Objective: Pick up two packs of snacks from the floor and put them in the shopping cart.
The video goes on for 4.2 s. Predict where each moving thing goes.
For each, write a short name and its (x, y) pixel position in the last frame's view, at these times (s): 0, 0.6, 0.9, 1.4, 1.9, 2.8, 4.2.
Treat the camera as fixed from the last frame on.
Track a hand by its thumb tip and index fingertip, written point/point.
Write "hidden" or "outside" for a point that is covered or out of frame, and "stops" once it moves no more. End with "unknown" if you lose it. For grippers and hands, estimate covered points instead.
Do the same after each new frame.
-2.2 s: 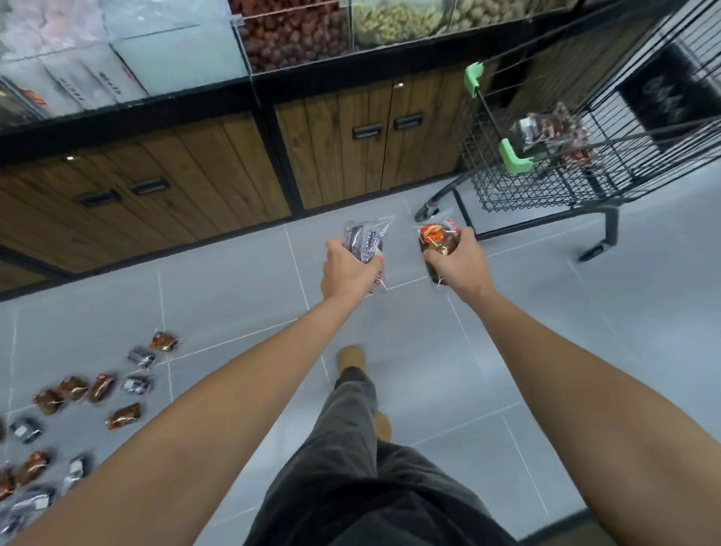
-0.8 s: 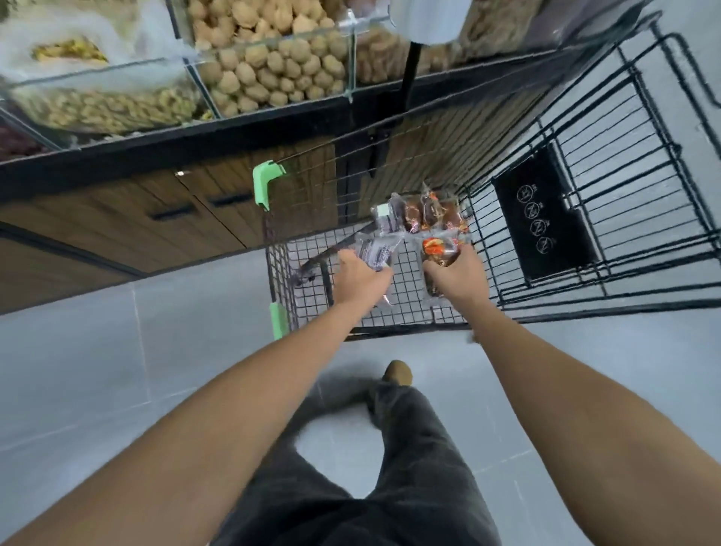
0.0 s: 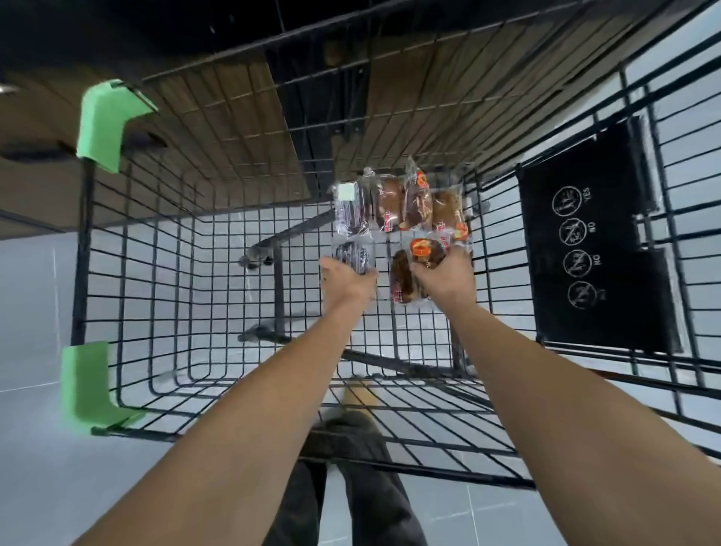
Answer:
dark purple snack pack: (354, 254) (364, 256) (360, 272) (360, 272) hidden hidden hidden
left hand: (373, 270)/(342, 263) (384, 271)/(349, 260) (366, 253)/(337, 227) (92, 269)/(16, 232) outside outside outside
right hand: (402, 261)/(431, 262) (404, 258)/(442, 247) (396, 244)/(428, 231) (158, 231)/(208, 178) outside outside outside

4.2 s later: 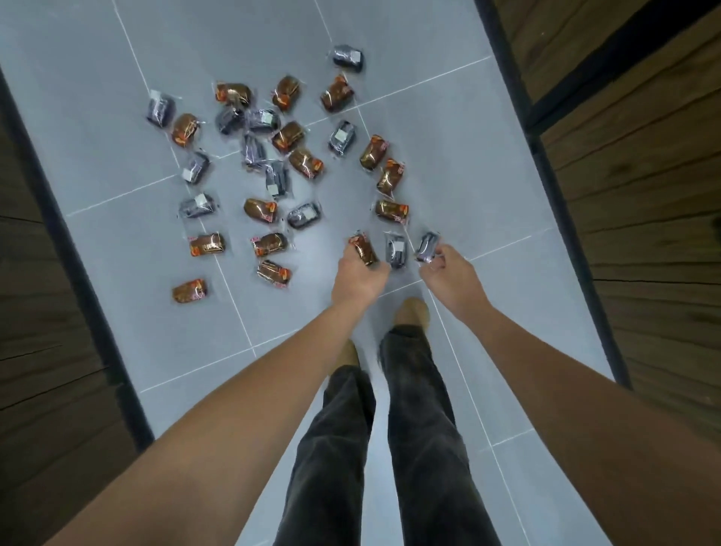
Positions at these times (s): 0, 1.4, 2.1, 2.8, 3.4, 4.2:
brown snack pack with orange label: (363, 249) (360, 238) (386, 234) outside outside outside
dark purple snack pack: (395, 250) (398, 241) (458, 263) outside outside outside
left hand: (384, 260)/(357, 245) (372, 238)/(350, 229) (405, 252)/(383, 215) outside outside outside
right hand: (425, 268)/(426, 258) (387, 242)/(409, 222) (442, 270)/(492, 236) outside outside outside

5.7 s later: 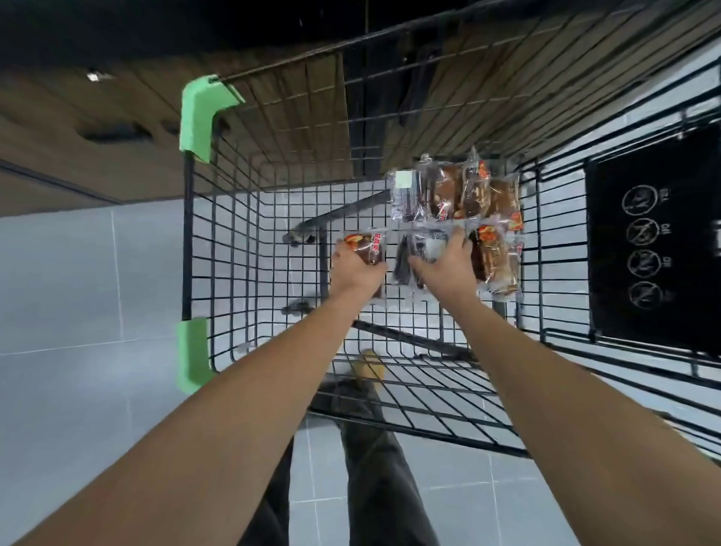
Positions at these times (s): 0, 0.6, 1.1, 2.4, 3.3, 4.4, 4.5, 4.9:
dark purple snack pack: (428, 248) (422, 306) hidden hidden hidden hidden hidden hidden
left hand: (388, 268)/(352, 244) (364, 260)/(348, 232) (61, 340)/(33, 297) outside outside outside outside outside
right hand: (412, 257)/(458, 223) (406, 256)/(419, 232) (124, 327)/(143, 274) outside outside outside outside outside

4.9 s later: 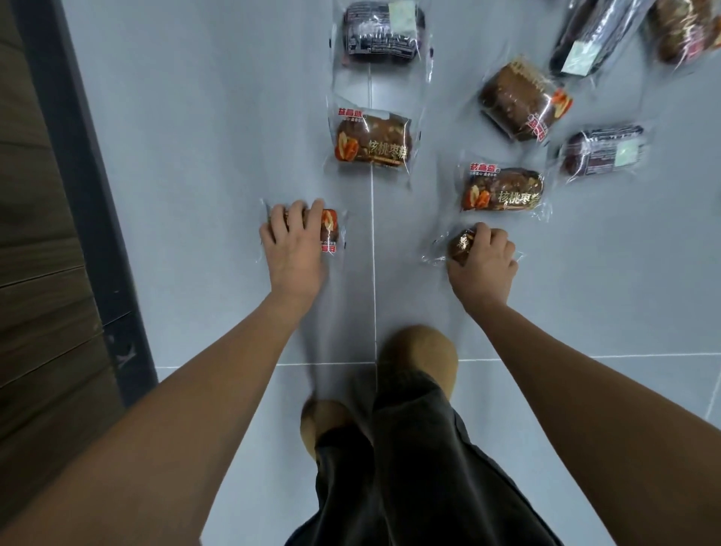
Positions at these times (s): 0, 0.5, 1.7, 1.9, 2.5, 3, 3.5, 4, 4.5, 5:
brown snack pack with orange label: (315, 229) (335, 263) hidden hidden hidden hidden hidden hidden outside outside
brown snack pack with orange label: (464, 245) (446, 279) hidden hidden hidden hidden outside outside outside outside
left hand: (313, 252)/(315, 201) (342, 281)/(326, 235) unknown
right hand: (454, 259)/(477, 231) (456, 277)/(464, 255) unknown

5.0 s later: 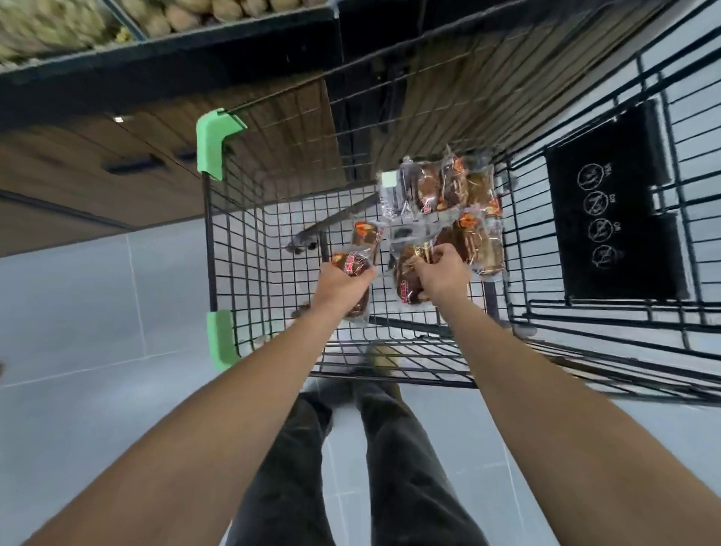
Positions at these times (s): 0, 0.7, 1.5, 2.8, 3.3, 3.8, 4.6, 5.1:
brown snack pack with orange label: (354, 279) (368, 260) hidden hidden hidden hidden hidden hidden
brown snack pack with orange label: (411, 271) (398, 243) hidden hidden hidden hidden hidden hidden
left hand: (372, 275)/(357, 274) (377, 249)/(362, 238) (150, 311)/(114, 293) outside outside outside outside outside
right hand: (418, 256)/(431, 252) (405, 236)/(416, 228) (165, 286)/(181, 254) outside outside outside outside outside

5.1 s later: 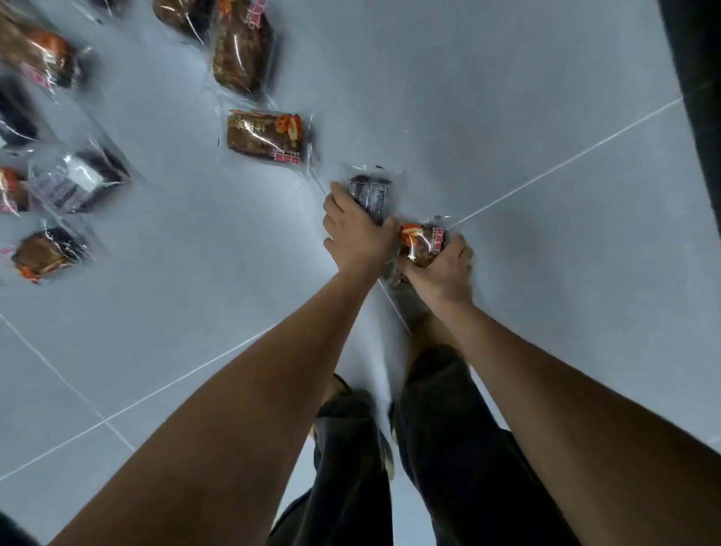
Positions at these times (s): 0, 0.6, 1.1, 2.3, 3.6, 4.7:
dark purple snack pack: (368, 198) (354, 205) hidden hidden hidden outside
brown snack pack with orange label: (420, 245) (445, 255) hidden hidden hidden outside
left hand: (394, 217)/(333, 185) (372, 232)/(325, 202) unknown
right hand: (391, 259)/(446, 237) (420, 270)/(469, 246) unknown

